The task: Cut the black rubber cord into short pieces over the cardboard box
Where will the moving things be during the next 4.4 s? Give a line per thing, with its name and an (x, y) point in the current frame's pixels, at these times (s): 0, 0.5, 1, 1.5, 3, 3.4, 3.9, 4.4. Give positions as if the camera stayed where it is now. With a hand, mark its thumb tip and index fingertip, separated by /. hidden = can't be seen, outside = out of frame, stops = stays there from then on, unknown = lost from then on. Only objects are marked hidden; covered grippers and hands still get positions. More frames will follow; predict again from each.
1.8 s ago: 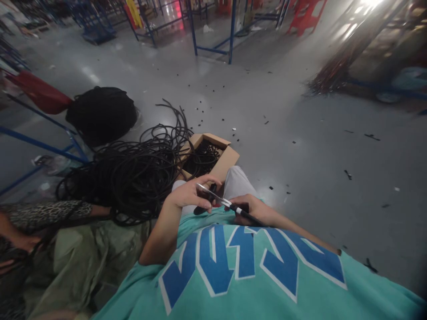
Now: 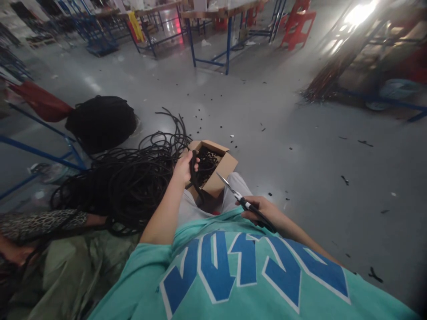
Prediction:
black and white scissors: (240, 197) (237, 198) (231, 196) (231, 198) (235, 197) (230, 194) (230, 197) hidden
black rubber cord length: (193, 171) (206, 184) (213, 186) (215, 186) (205, 182) (212, 185) (211, 187) (204, 199)
left hand: (194, 150)/(197, 153) (211, 183)/(206, 178) (216, 186)/(212, 185) (216, 190)/(210, 191) (211, 181)/(206, 177) (218, 186)/(213, 183) (215, 189)/(209, 179) (209, 203)/(216, 189)
right hand: (240, 217)/(234, 207) (236, 213)/(227, 191) (234, 214)/(222, 192) (237, 215)/(222, 200) (233, 212)/(224, 191) (233, 211)/(221, 190) (236, 212)/(222, 199) unknown

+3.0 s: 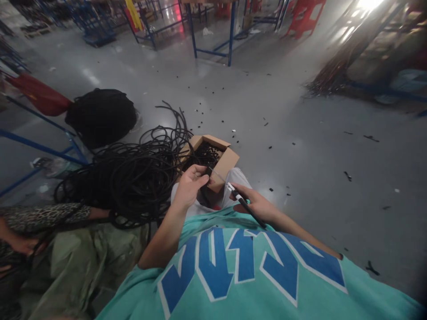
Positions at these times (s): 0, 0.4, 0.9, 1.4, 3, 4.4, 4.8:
black and white scissors: (235, 193) (230, 190) (231, 192) hidden (234, 206) (236, 195) (238, 192)
black rubber cord length: (205, 178) (212, 181) (211, 182) (204, 194) (208, 199) (191, 163) (199, 171)
left hand: (211, 176)/(206, 172) (217, 182)/(213, 179) (214, 184)/(209, 174) (209, 198)/(216, 184) (208, 199)/(218, 188) (196, 144)/(193, 144) (202, 164)/(202, 158)

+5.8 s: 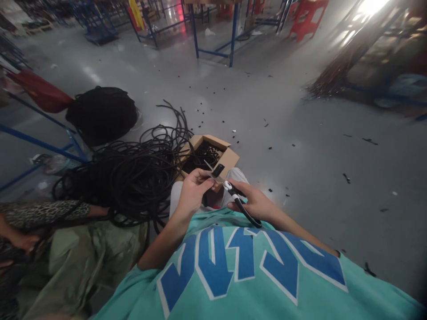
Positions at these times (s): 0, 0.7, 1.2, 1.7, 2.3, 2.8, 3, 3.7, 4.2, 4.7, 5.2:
black and white scissors: (230, 188) (231, 192) (231, 191) (232, 194) (232, 198) (233, 196) (238, 189) (241, 189) (234, 190) stops
black rubber cord length: (213, 176) (214, 179) (216, 180) (215, 184) (211, 189) (200, 190) (192, 177) (191, 165) (201, 178) (212, 179) (213, 182)
left hand: (216, 180)/(210, 177) (215, 182)/(211, 179) (215, 183)/(213, 183) (221, 191)/(212, 187) (217, 195)/(217, 171) (206, 193)/(213, 178) (201, 173)/(204, 160) (194, 146)/(196, 147) (206, 174)/(202, 170) (214, 180)/(211, 181) (216, 184)/(213, 183)
right hand: (229, 206)/(223, 184) (230, 210)/(221, 186) (229, 209)/(221, 185) (229, 212)/(221, 192) (231, 216)/(219, 202) (234, 213)/(224, 207) (237, 205)/(227, 197) (239, 204)/(233, 196) (235, 206)/(224, 183) (233, 206)/(221, 183) (234, 207)/(222, 187)

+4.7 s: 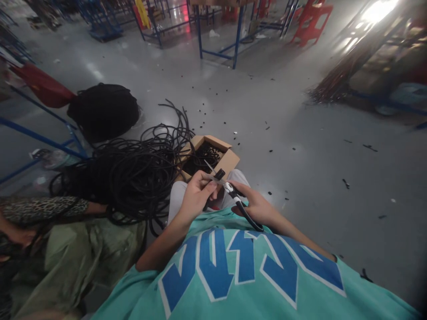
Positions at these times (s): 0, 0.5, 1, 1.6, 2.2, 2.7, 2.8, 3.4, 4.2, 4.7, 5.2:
black and white scissors: (232, 190) (232, 192) (231, 201) (231, 209) (236, 195) (245, 196) (247, 194) (237, 191) (231, 192) (232, 194) (234, 198)
black rubber cord length: (214, 180) (215, 183) (212, 193) (208, 196) (207, 191) (193, 157) (191, 157) (201, 177) (214, 179) (214, 181) (212, 187)
left hand: (216, 181)/(213, 182) (218, 185)/(215, 184) (217, 199)/(218, 169) (210, 209)/(221, 190) (215, 196)/(219, 180) (200, 132)/(197, 135) (198, 134)/(196, 139) (206, 173)/(202, 167) (217, 180)/(212, 178) (218, 185)/(210, 185) (217, 187)/(210, 175)
right hand: (234, 208)/(222, 184) (235, 209)/(223, 189) (236, 219)/(220, 203) (233, 228)/(224, 219) (237, 217)/(226, 205) (243, 213)/(234, 200) (244, 212)/(235, 199) (236, 207)/(227, 186) (230, 208)/(223, 187) (235, 211)/(223, 194) (238, 215)/(224, 203)

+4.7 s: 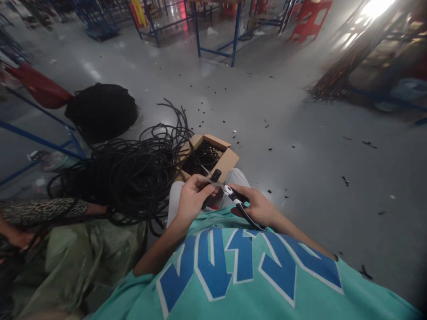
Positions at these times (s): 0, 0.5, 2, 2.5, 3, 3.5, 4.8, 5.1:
black and white scissors: (231, 194) (233, 197) (236, 202) (237, 201) (235, 201) (232, 199) (233, 197) (240, 191)
black rubber cord length: (212, 181) (210, 187) (206, 197) (207, 198) (207, 199) (206, 196) (207, 195) (204, 177)
left hand: (216, 185)/(208, 185) (215, 187)/(208, 175) (209, 204)/(226, 183) (210, 200)/(223, 186) (213, 202)/(228, 186) (207, 200)/(225, 185) (213, 202)/(228, 189) (208, 176)/(215, 166)
right hand: (234, 210)/(221, 193) (236, 214)/(222, 203) (244, 224)/(228, 213) (241, 223)/(227, 210) (241, 223)/(226, 209) (237, 219)/(226, 210) (240, 216)/(229, 211) (244, 211)/(230, 200)

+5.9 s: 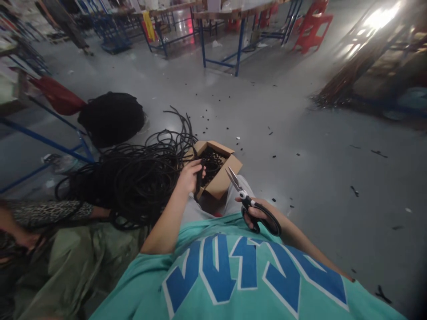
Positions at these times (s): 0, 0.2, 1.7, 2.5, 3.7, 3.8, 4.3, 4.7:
black and white scissors: (246, 197) (241, 197) (233, 198) (235, 201) (233, 200) (235, 197) (243, 194) (242, 194)
black rubber cord length: (199, 174) (202, 180) (216, 186) (218, 189) (212, 181) (213, 179) (199, 159) (205, 173)
left hand: (203, 165)/(203, 161) (206, 176)/(204, 169) (218, 191)/(216, 188) (221, 195)/(218, 194) (218, 192)/(221, 178) (218, 189)/(221, 177) (207, 143)/(204, 142) (210, 164)/(208, 160)
right hand: (248, 209)/(236, 202) (243, 208)/(232, 202) (237, 216)/(224, 192) (239, 218)/(226, 198) (232, 216)/(223, 204) (232, 213)/(224, 200) (236, 209)/(232, 194) (238, 209)/(234, 197)

